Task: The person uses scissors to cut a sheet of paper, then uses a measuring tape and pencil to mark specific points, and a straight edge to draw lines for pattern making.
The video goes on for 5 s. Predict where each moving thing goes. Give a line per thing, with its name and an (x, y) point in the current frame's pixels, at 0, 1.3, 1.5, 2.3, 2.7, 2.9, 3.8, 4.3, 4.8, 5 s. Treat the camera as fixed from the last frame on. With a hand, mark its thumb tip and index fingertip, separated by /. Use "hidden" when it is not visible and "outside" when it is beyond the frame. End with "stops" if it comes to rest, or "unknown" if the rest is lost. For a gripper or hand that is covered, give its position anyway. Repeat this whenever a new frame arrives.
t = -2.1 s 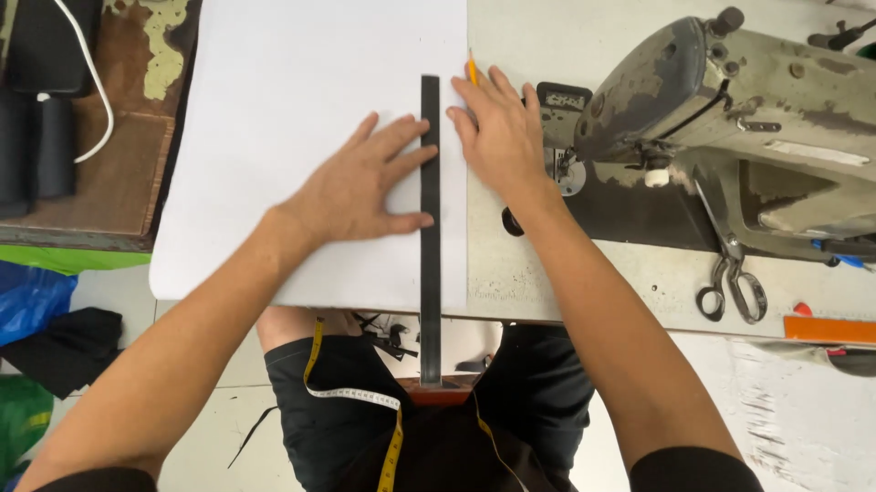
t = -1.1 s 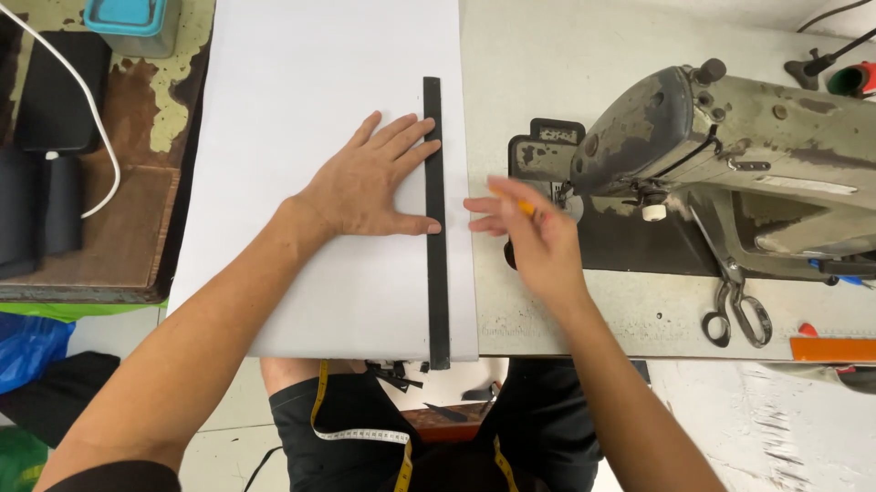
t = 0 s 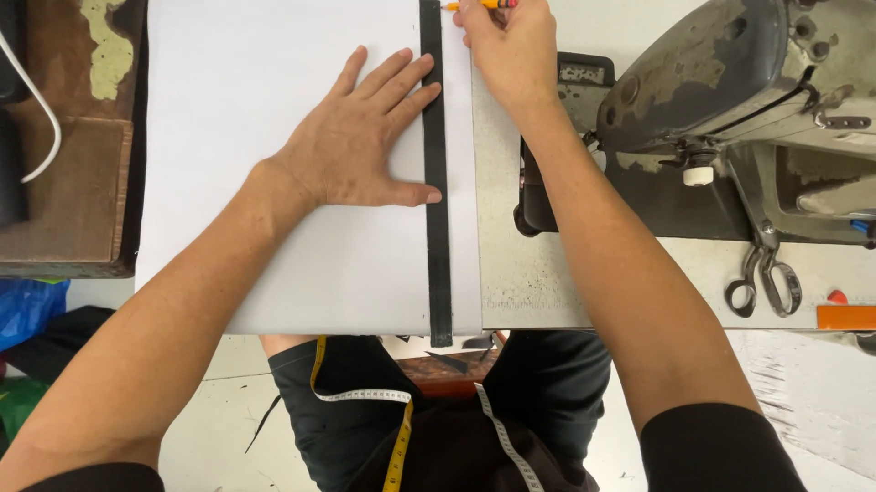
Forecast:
black straight edge ruler: (435, 167) (434, 154) (435, 156) (406, 154) (407, 155) (407, 158) (410, 156) (409, 160) stops
yellow pencil: (482, 4) (490, 277) (499, 389) (476, 303) (473, 300) (473, 302) (472, 301) (474, 301) (462, 2) outside
left hand: (440, 202)/(433, 86) (438, 189)/(432, 69) (438, 187)/(434, 68) (408, 185)/(400, 68) (414, 181)/(403, 58) (413, 181)/(402, 63) (414, 193)/(403, 70) (416, 192)/(404, 64) (422, 192)/(405, 67) (413, 192)/(402, 65)
right hand: (468, 1)/(460, 5) (470, 275)/(454, 260) (477, 372)/(464, 378) (432, 326)/(458, 283) (422, 323)/(455, 281) (423, 324)/(453, 283) (425, 323)/(454, 285) (429, 324)/(457, 281) (446, 8)/outside outside

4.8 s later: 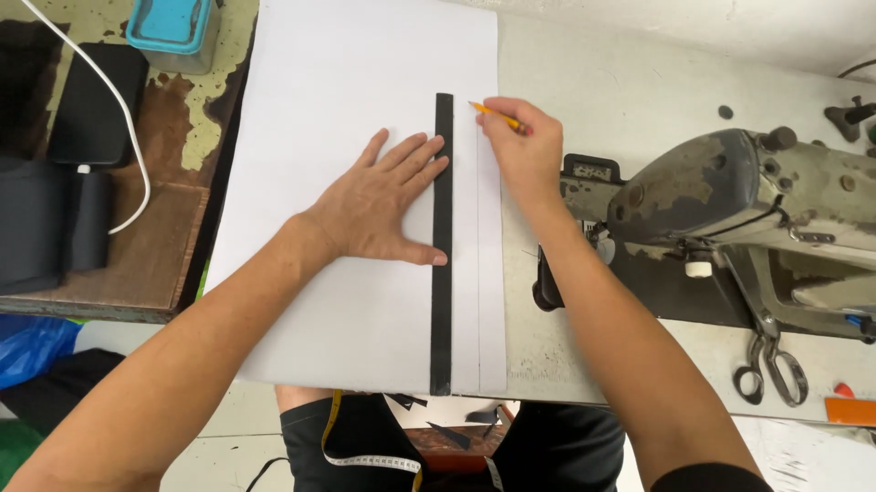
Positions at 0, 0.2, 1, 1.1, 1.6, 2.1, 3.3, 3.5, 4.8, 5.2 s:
black straight edge ruler: (442, 239) (442, 239) (442, 234) (441, 233) (463, 361) (446, 300) (468, 268) stops
yellow pencil: (498, 116) (486, 106) (488, 424) (503, 482) (582, 449) (657, 418) (522, 156) (513, 139) (509, 133) (497, 184)
large white paper sheet: (367, 184) (367, 184) (367, 184) (367, 184) (389, 214) (383, 217) (395, 227) stops
left hand: (455, 265)/(446, 159) (446, 264)/(443, 158) (445, 266)/(444, 160) (447, 266)/(446, 160) (474, 386)/(467, 272) (462, 325)/(434, 225) (481, 292)/(468, 195) (481, 293)/(467, 196) (470, 292)/(464, 193) (470, 295)/(463, 191)
right hand: (484, 120)/(483, 103) (474, 107)/(467, 100) (469, 416)/(458, 410) (476, 449)/(473, 476) (499, 353)/(499, 315) (702, 369)/(607, 341) (505, 155)/(503, 144) (497, 140)/(495, 131) (495, 137)/(486, 136) (487, 182)/(480, 173)

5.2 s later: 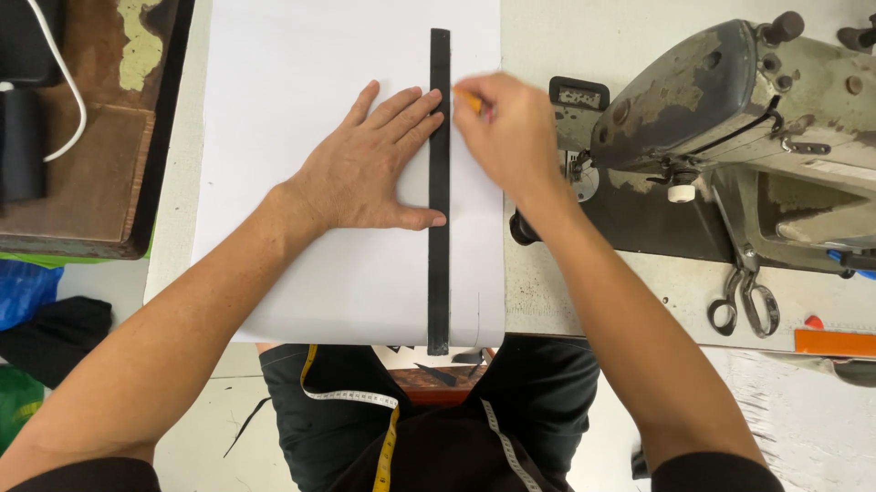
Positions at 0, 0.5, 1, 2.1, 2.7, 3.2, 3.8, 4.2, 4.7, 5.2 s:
black straight edge ruler: (439, 190) (434, 186) (455, 184) (450, 183) (450, 176) (449, 178) (450, 194) (455, 225) (450, 179) (452, 181)
yellow pencil: (474, 101) (528, 315) (513, 310) (502, 32) (500, 32) (497, 41) (549, 337) (483, 281) (552, 289) (511, 80)
large white paper sheet: (352, 145) (352, 145) (340, 143) (340, 125) (340, 125) (340, 125) (332, 142) (340, 125) stops
left hand: (445, 224)/(437, 111) (438, 217)/(434, 106) (460, 215)/(458, 107) (456, 211)/(451, 104) (455, 211)/(451, 104) (455, 214)/(450, 104) (460, 235)/(455, 123) (457, 247)/(460, 134) (459, 212)/(456, 105) (464, 210)/(454, 107)
right hand: (462, 97)/(455, 88) (510, 319)/(492, 299) (497, 305)/(484, 278) (488, 29)/(481, 24) (488, 31)/(477, 32) (484, 41)/(473, 42) (515, 324)/(506, 350) (483, 274)/(470, 238) (584, 250)/(523, 253) (489, 81)/(482, 76)

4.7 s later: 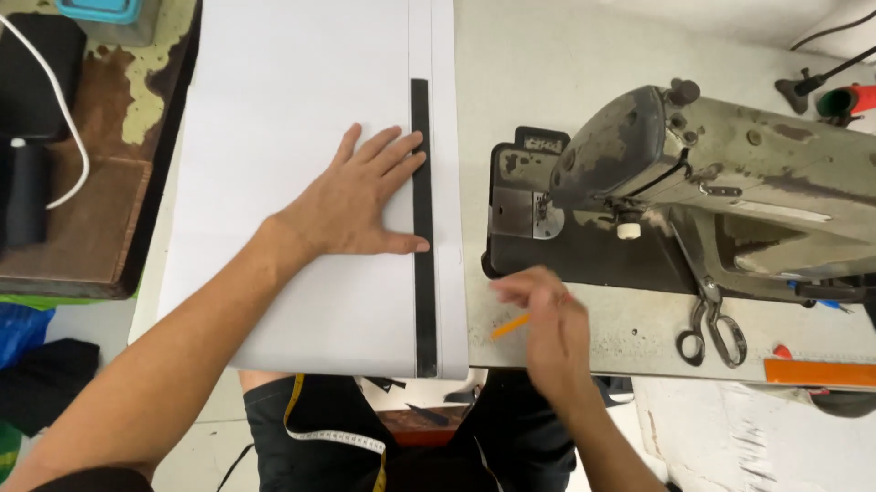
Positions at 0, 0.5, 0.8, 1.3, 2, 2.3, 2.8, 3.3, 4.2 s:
black straight edge ruler: (423, 223) (425, 225) (425, 225) (426, 225) (426, 227) (390, 218) (396, 221) (395, 219) (395, 229)
yellow pencil: (515, 324) (474, 135) (468, 121) (468, 123) (487, 275) (471, 292) (449, 157) (435, 122) (482, 290)
left hand: (431, 253)/(428, 157) (435, 251)/(426, 158) (436, 251)/(425, 157) (437, 252)/(425, 159) (434, 254)/(426, 159) (401, 243)/(392, 151) (407, 244)/(397, 151) (406, 244)/(397, 150) (404, 260)/(397, 160)
right hand: (540, 287)/(488, 291) (454, 137)/(448, 133) (452, 122)/(447, 119) (451, 125)/(444, 120) (464, 276)/(450, 269) (455, 282)/(443, 264) (432, 157)/(428, 145) (419, 126)/(413, 121) (456, 284)/(441, 292)

